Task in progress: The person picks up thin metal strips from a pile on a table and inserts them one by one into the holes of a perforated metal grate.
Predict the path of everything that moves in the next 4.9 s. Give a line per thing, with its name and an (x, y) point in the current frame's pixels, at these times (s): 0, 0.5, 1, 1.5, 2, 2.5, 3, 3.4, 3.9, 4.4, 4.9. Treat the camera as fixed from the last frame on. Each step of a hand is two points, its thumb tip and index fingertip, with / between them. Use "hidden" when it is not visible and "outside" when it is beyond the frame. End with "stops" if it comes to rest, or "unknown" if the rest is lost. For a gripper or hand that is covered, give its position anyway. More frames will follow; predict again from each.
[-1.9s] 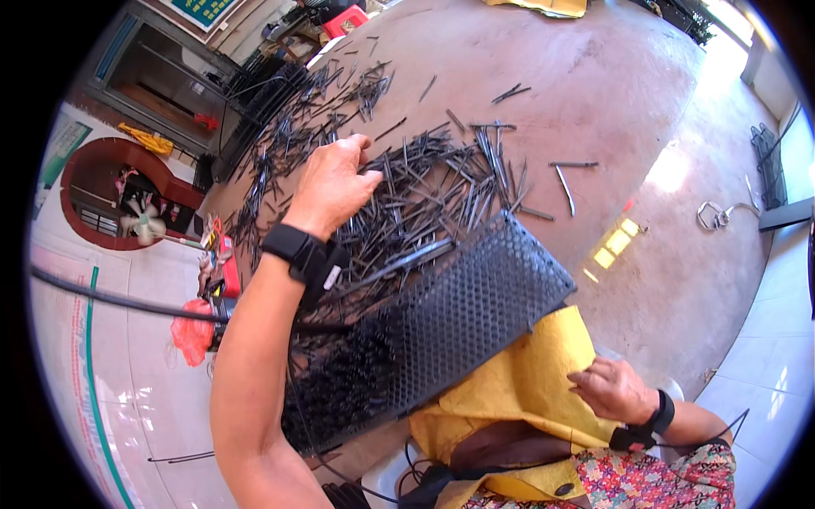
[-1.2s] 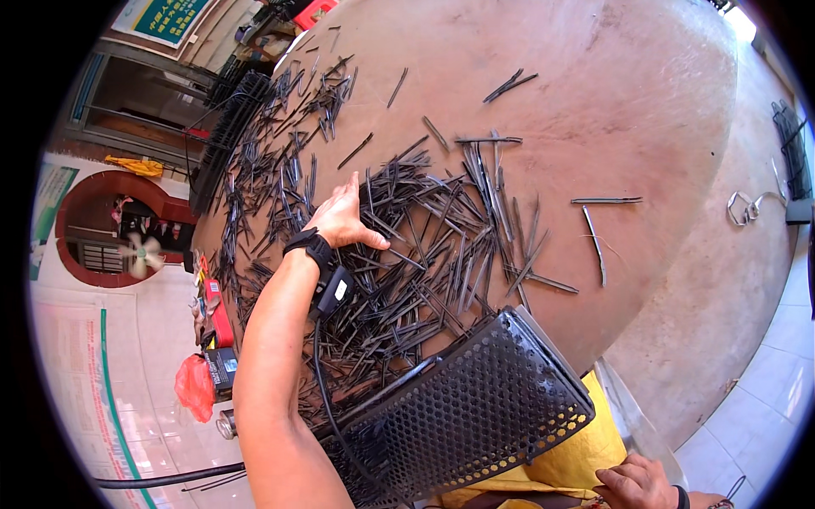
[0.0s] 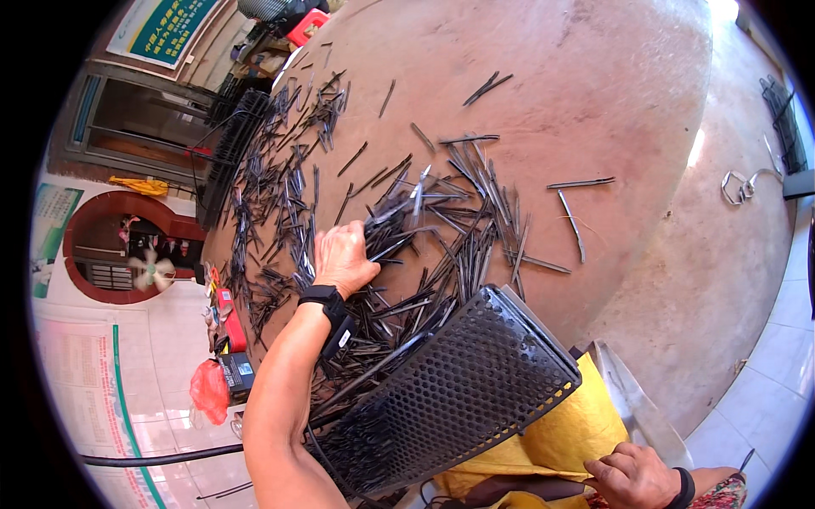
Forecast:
bundle of thin black metal strips: (386, 229) (401, 240) (412, 258) (362, 219) (267, 252) (275, 270) (270, 282) (292, 310) (313, 330) (374, 455) outside
left hand: (374, 267)/(357, 234) (403, 277)/(348, 203) (408, 284)/(390, 255) (371, 251)/(344, 217) (266, 232)/(263, 229) (263, 250)/(265, 248) (286, 260)/(288, 257) (268, 268)/(266, 261) (277, 307)/(283, 292) (376, 471)/(388, 445) outside/(458, 505)
right hand: (600, 488)/(595, 464) (597, 488)/(593, 468) (595, 493)/(593, 470) (592, 474)/(591, 459) (596, 448)/(600, 436) (338, 266)/(371, 201) (330, 312)/(310, 279) (301, 344)/(333, 288) (356, 304)/(356, 322) (445, 483)/(429, 476) (452, 491)/(451, 470)

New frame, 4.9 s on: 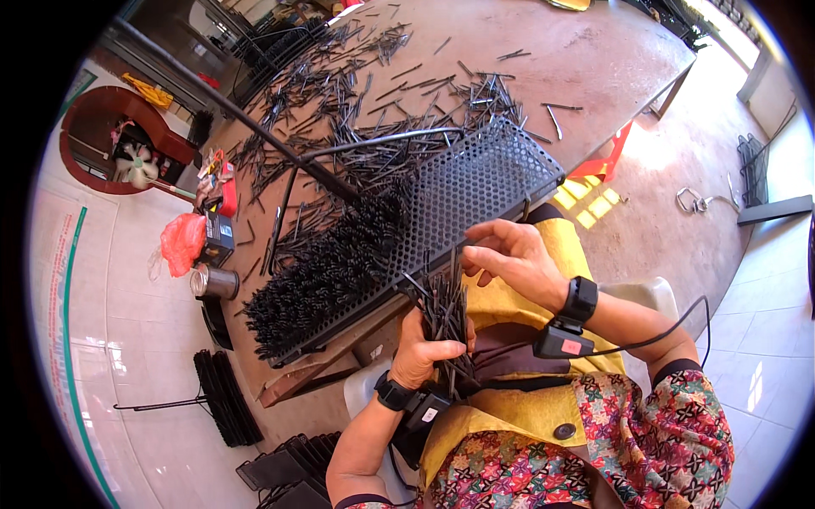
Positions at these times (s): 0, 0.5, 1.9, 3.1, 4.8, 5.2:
thin black metal strip: hidden (469, 285) (477, 188) (419, 169) hidden hidden
thin black metal strip: hidden hidden hidden hidden (436, 161) (419, 169)
right hand: (472, 252)/(467, 243) (462, 272)/(467, 280) (503, 240)/(479, 213) (425, 157)/(423, 148) (443, 143)/(440, 135) (416, 156)/(416, 150)

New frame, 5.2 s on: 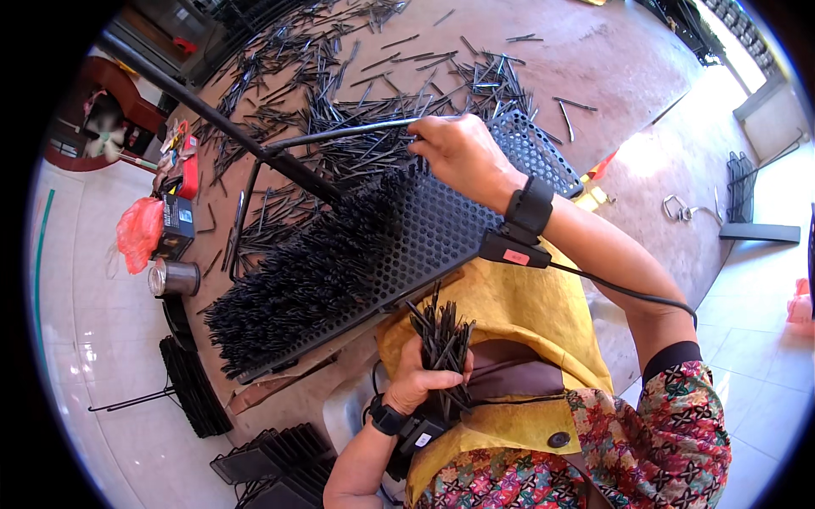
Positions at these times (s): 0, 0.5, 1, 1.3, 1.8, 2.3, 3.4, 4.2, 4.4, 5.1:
bundle of thin black metal strips: (443, 354) (443, 353) (448, 357) (447, 357) (444, 356) (448, 358) (454, 353) (440, 334) (433, 334) (439, 336)
thin black metal strip: hidden (433, 295) (439, 303) (442, 299) (444, 229) (402, 180) hidden hidden hidden hidden
thin black metal strip: hidden hidden hidden hidden hidden hidden (444, 311) (452, 271) (475, 196) (471, 195)
left hand: (460, 379)/(458, 334) (458, 380)/(460, 336) (463, 384)/(468, 346) (463, 385)/(470, 347) (462, 384)/(464, 324) (462, 385)/(469, 334) (468, 382)/(470, 337) (455, 368)/(453, 331) (451, 368)/(448, 323) (455, 379)/(449, 317)
right hand: (415, 146)/(416, 138) (433, 185)/(440, 162) (451, 293)/(442, 278) (454, 252)/(456, 247) (460, 207)/(462, 199) (423, 183)/(414, 169) (451, 299)/(446, 294) (458, 244)/(457, 244) (489, 175)/(483, 180) (490, 178)/(495, 173)

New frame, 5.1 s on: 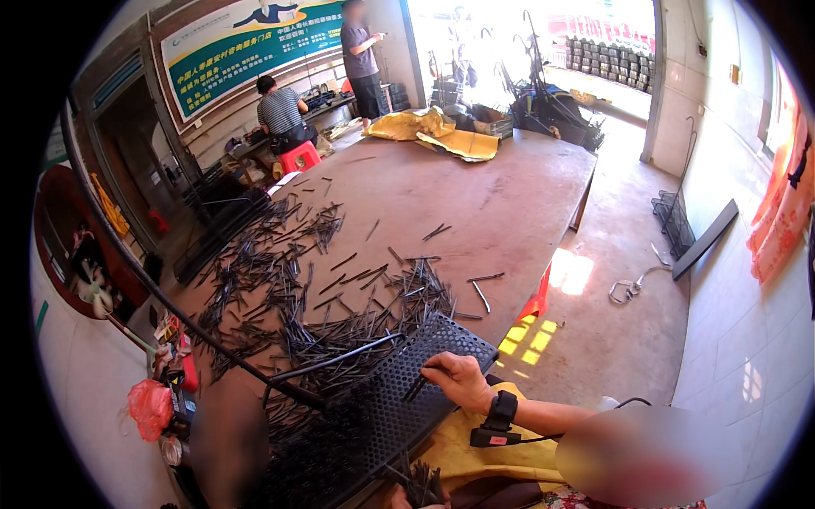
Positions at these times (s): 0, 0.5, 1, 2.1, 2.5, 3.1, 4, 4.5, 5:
thin black metal strip: (415, 387) (417, 388) (417, 387) (418, 386) (419, 386) (423, 386) (384, 374) (379, 380) (368, 377)
right hand: (424, 371)/(428, 366) (426, 374)/(429, 368) (427, 374)/(430, 368) (427, 373)/(430, 368) (429, 373)/(432, 368) (432, 373)/(435, 368) (394, 367)/(395, 360) (390, 376)/(387, 368) (379, 379)/(378, 372)

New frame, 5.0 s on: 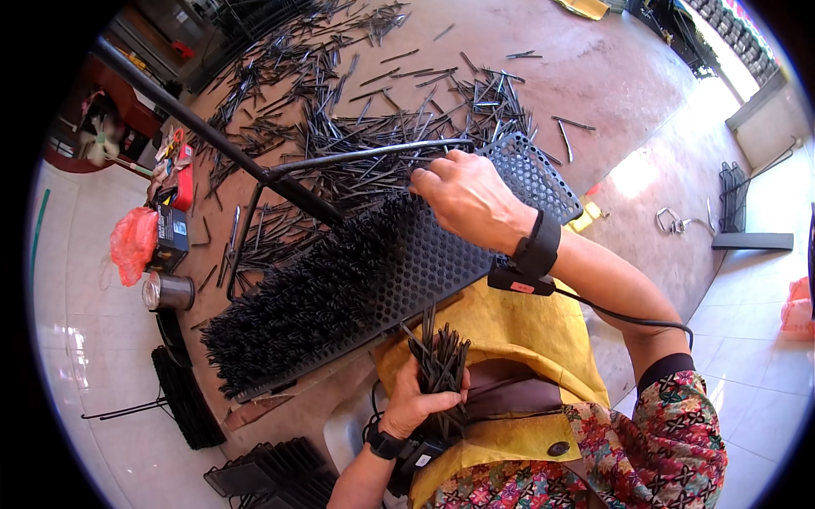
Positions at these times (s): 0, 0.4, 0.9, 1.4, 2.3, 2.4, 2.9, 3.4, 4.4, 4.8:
thin black metal strip: hidden (426, 317) (438, 332) (457, 248) (478, 231) (481, 204) (454, 170) (461, 170) (425, 185) (422, 178)
left hand: (460, 398)/(450, 337) (459, 399)/(451, 335) (465, 403)/(468, 363) (462, 400)/(463, 354) (460, 400)/(461, 353) (460, 400)/(460, 353) (461, 399)/(459, 348) (468, 395)/(469, 345) (459, 401)/(457, 348) (458, 401)/(455, 347)
right hand: (427, 197)/(428, 186) (445, 269)/(449, 252) (439, 309)/(435, 308) (464, 268)/(460, 216) (488, 253)/(486, 237) (489, 198)/(493, 186) (473, 157)/(466, 150) (495, 147)/(487, 145) (437, 181)/(435, 169) (425, 172)/(425, 162)

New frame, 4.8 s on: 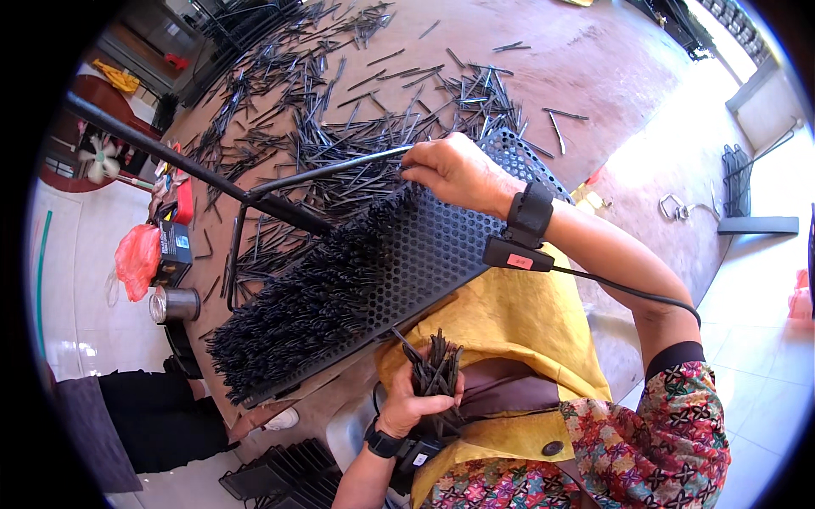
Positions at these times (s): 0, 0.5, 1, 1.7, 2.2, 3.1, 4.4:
left hand: (453, 402)/(450, 348) (448, 404)/(444, 346) (462, 409)/(467, 367) (447, 402)/(446, 363) (448, 403)/(446, 361) (446, 392)/(441, 339) (447, 396)/(450, 355)
right hand: (409, 176)/(409, 166) (448, 171)/(447, 167) (438, 124)/(437, 121) (418, 201)/(405, 212) (445, 95)/(434, 98) (482, 319)/(473, 306) (404, 210)/(401, 194)

